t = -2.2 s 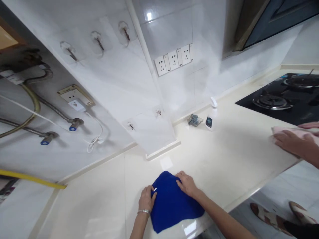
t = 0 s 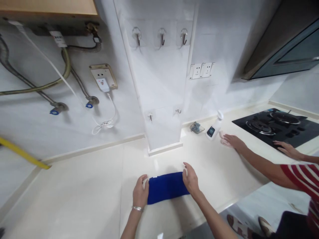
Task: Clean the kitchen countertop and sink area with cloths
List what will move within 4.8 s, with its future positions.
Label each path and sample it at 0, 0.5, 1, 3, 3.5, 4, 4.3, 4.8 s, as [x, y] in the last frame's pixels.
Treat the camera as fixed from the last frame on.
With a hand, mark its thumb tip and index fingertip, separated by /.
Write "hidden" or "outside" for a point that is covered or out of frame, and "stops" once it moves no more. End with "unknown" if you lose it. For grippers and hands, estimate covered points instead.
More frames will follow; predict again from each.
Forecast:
blue cleaning cloth: [167, 187] [169, 184] [173, 157] [139, 203] [152, 188] [154, 191] [153, 197] [155, 210]
left hand: [149, 181]/[149, 176] [164, 193]/[165, 181] [171, 163]/[171, 154] unknown
right hand: [182, 171]/[179, 164] [173, 185]/[169, 174] [176, 159]/[176, 152] [146, 212]/[143, 205] [161, 200]/[158, 193] [167, 208]/[162, 197] [171, 211]/[163, 199] [176, 195]/[174, 189]

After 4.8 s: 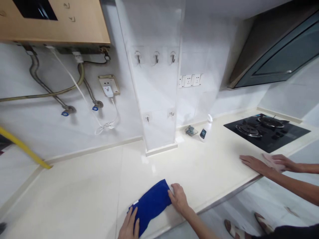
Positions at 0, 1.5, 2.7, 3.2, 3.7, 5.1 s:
blue cleaning cloth: [151, 204] [171, 206] [167, 158] [144, 187] [205, 188] [212, 170]
left hand: [136, 219]/[137, 207] outside/[136, 223] unknown
right hand: [170, 190]/[169, 185] [168, 209]/[164, 194] [158, 156]/[166, 150] [134, 201]/[133, 183] [200, 194]/[197, 180] [206, 168]/[207, 161]

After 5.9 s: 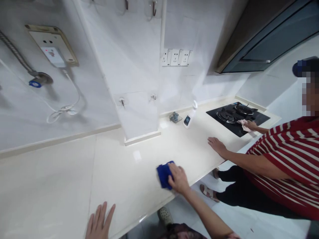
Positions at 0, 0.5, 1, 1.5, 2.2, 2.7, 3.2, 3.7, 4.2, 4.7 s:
blue cleaning cloth: [167, 175] [182, 170] [176, 162] [142, 180] [185, 174] [185, 177] [133, 202] [194, 170] [144, 201] [177, 171]
left hand: [116, 232]/[114, 209] [119, 236]/[114, 209] outside/[115, 211] [120, 236]/[114, 209] [119, 233]/[114, 209] [121, 235]/[114, 208] [120, 235]/[114, 209] outside/[115, 208] [123, 234]/[115, 207] [121, 233]/[115, 208]
right hand: [170, 177]/[167, 166] [189, 169]/[189, 160] [172, 160]/[172, 151] [132, 184]/[136, 169] [185, 176]/[183, 166] [174, 177]/[178, 166] [124, 221]/[122, 201] [192, 172]/[191, 164] [140, 212]/[139, 195] [179, 168]/[178, 163]

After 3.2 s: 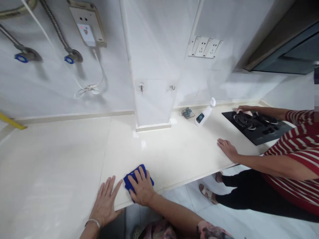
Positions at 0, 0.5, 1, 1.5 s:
blue cleaning cloth: [138, 181] [199, 167] [147, 183] [182, 163]
right hand: [129, 194]/[128, 177] [197, 168]/[197, 160] [142, 190]/[143, 176] [185, 161]/[184, 156]

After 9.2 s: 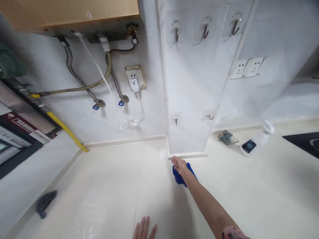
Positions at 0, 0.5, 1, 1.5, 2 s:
small white scrap: [170, 159] [170, 159] [177, 169] [180, 198] outside
right hand: [172, 156]/[174, 160] [170, 156]/[174, 159] [177, 166]/[176, 169] [181, 199]/[178, 201] outside

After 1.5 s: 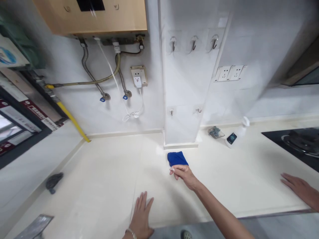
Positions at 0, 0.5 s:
small white scrap: [171, 169] [161, 200]
left hand: [151, 225]/[153, 200] [161, 208]/[159, 196]
right hand: [172, 169]/[170, 173] [164, 201]/[160, 200]

